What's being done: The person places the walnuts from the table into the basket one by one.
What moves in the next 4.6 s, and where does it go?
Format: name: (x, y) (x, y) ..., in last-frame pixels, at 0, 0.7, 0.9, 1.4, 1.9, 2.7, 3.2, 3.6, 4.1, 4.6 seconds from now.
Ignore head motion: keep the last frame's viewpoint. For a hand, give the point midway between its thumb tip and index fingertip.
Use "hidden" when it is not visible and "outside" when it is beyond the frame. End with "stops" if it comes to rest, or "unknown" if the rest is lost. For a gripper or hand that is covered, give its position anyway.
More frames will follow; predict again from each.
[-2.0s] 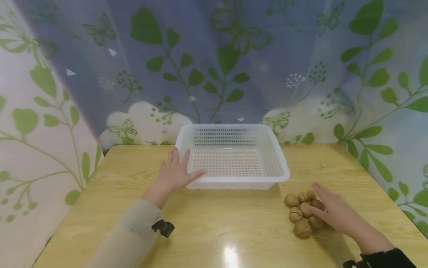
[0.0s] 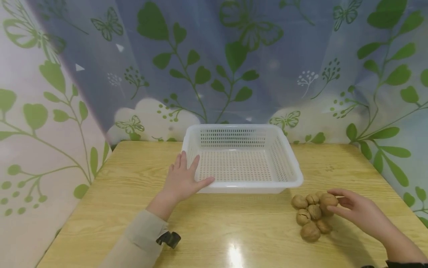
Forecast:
brown walnut: (328, 202) (309, 183) (304, 180) (289, 172) (271, 154) (240, 136) (229, 134) (218, 141) (210, 149) (206, 153)
right hand: (321, 195) (304, 179) (299, 176) (285, 169) (267, 153) (238, 137) (227, 135) (218, 142) (211, 150) (207, 152)

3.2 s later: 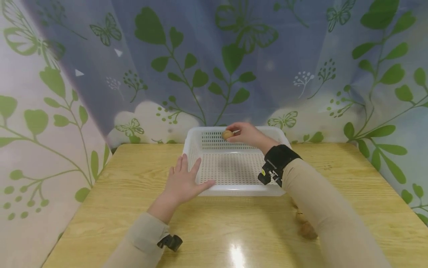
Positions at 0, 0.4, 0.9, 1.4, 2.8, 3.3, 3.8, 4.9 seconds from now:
brown walnut: (227, 135) (217, 142) (209, 150) (205, 154) stops
right hand: (226, 136) (217, 143) (210, 151) (206, 153) (280, 152) (313, 174) (319, 193) (320, 194)

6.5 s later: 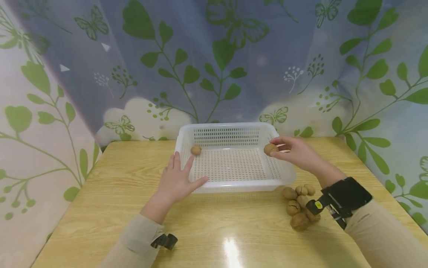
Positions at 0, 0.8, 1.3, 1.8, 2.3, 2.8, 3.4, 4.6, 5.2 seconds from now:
brown walnut: (270, 150) (241, 134) (228, 129) (215, 144) (208, 148) stops
right hand: (267, 147) (239, 132) (227, 130) (214, 143) (206, 147) (207, 141) (242, 130) (306, 175) (305, 183)

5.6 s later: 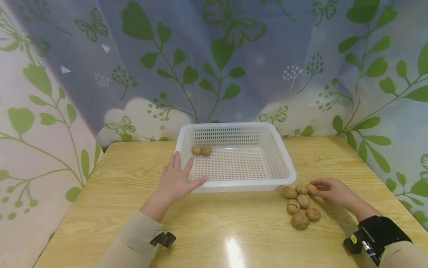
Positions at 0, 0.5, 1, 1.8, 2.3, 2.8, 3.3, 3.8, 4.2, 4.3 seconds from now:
small pale walnut: (312, 189) (315, 180) (305, 169) (280, 158) (261, 145) (248, 132) (234, 127) (223, 140) (216, 148) (216, 149)
right hand: (305, 185) (310, 175) (301, 165) (277, 155) (258, 144) (246, 132) (234, 128) (222, 140) (216, 147) (216, 148)

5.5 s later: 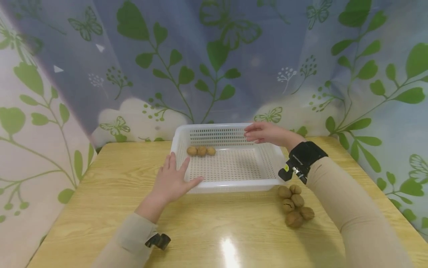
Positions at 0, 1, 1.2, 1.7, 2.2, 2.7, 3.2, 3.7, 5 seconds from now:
small cracked walnut: (296, 189) (296, 189) (296, 189) (295, 188) (295, 188) (301, 184) (305, 170) (291, 158) (233, 131)
right hand: (244, 133) (287, 160) (291, 167) (291, 181) (290, 183) (296, 179) (300, 165) (288, 155) (233, 130)

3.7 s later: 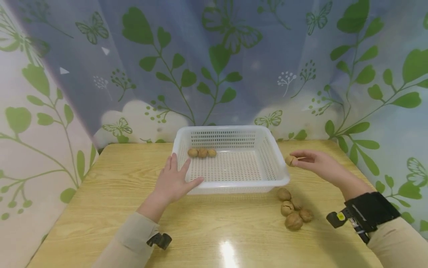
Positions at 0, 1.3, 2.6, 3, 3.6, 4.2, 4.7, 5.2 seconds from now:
small cracked walnut: (291, 160) (234, 133) (220, 150) stops
brown walnut: (284, 194) (284, 194) (284, 194) (284, 194) (284, 194) (284, 194) (282, 194) (294, 181)
right hand: (287, 157) (233, 132) (219, 148) (226, 139) (264, 145) (283, 180) (279, 188) (289, 177)

